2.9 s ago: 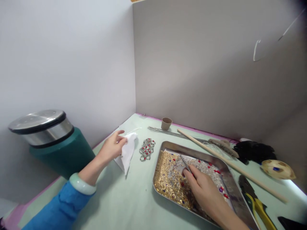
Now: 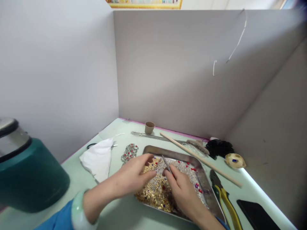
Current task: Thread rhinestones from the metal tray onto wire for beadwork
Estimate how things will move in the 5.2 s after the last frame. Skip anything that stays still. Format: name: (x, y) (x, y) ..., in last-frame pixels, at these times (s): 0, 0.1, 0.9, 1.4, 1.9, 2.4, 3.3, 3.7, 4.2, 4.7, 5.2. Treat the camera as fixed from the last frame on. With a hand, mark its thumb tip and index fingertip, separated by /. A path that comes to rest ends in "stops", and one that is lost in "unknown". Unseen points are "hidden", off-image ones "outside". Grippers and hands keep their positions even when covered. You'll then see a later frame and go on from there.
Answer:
left hand: (156, 169)/(156, 160) (164, 165)/(165, 163) (165, 157)/(164, 161) (164, 157)/(164, 162) (163, 156)/(162, 164) (165, 156)/(163, 164) (163, 153)/(161, 161) (161, 151)/(161, 160) (164, 155)/(161, 158) (164, 155)/(163, 158) (165, 154)/(163, 157)

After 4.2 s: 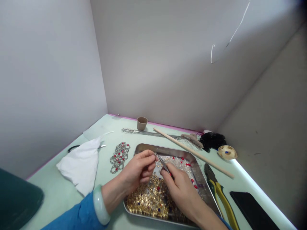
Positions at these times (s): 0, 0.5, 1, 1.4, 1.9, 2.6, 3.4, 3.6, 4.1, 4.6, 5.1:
left hand: (157, 157)/(153, 160) (157, 156)/(156, 160) (158, 156)/(157, 158) (157, 155)/(155, 162) (156, 155)/(157, 162) (158, 157)/(157, 166) (157, 161)/(156, 169) (157, 160)/(159, 168) (158, 159)/(158, 167) (159, 160)/(157, 169) (157, 161)/(156, 170)

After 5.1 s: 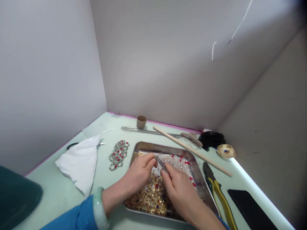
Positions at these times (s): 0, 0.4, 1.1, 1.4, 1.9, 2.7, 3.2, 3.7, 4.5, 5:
thin wire with rhinestones: (157, 155) (158, 154) (159, 153) (160, 153) (160, 155) (160, 153) (161, 154) (162, 153) (162, 151) (162, 150)
left hand: (156, 159)/(155, 168) (158, 157)/(159, 164) stops

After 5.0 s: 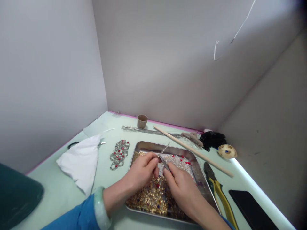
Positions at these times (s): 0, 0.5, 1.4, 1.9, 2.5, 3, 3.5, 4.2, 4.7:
left hand: (159, 158)/(160, 166) (159, 159)/(161, 164) (158, 159)/(158, 168) (158, 159)/(156, 171) (158, 159)/(158, 168) (158, 158)/(156, 170) (157, 159)/(156, 172) (159, 160)/(161, 167) (158, 159)/(156, 172)

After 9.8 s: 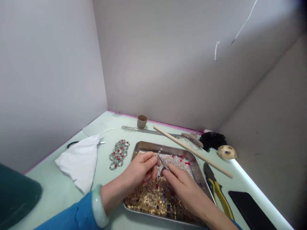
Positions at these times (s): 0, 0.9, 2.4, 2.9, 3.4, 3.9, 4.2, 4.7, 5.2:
small black-handled pliers: (165, 165) (164, 166) (173, 187) (173, 187) (171, 190) (158, 184) (158, 184) (171, 173) (168, 187)
thin wire with rhinestones: (159, 151) (159, 152) (162, 168) (161, 168) (161, 167) (160, 166) (159, 164) (152, 150) (145, 141)
left hand: (159, 157)/(159, 166) (160, 157)/(160, 166) (161, 169)/(161, 177) (161, 172)/(161, 176) (159, 178)/(157, 183) (159, 165)/(160, 170) (158, 165)/(160, 167) (156, 155)/(156, 155) (149, 146)/(150, 145)
right hand: (164, 169)/(163, 179) (164, 170)/(163, 179) (195, 215)/(189, 220) (183, 201)/(183, 209) (174, 202)/(180, 188) (175, 172)/(175, 170) (173, 174)/(169, 168) (176, 182)/(175, 175) (178, 198)/(173, 193)

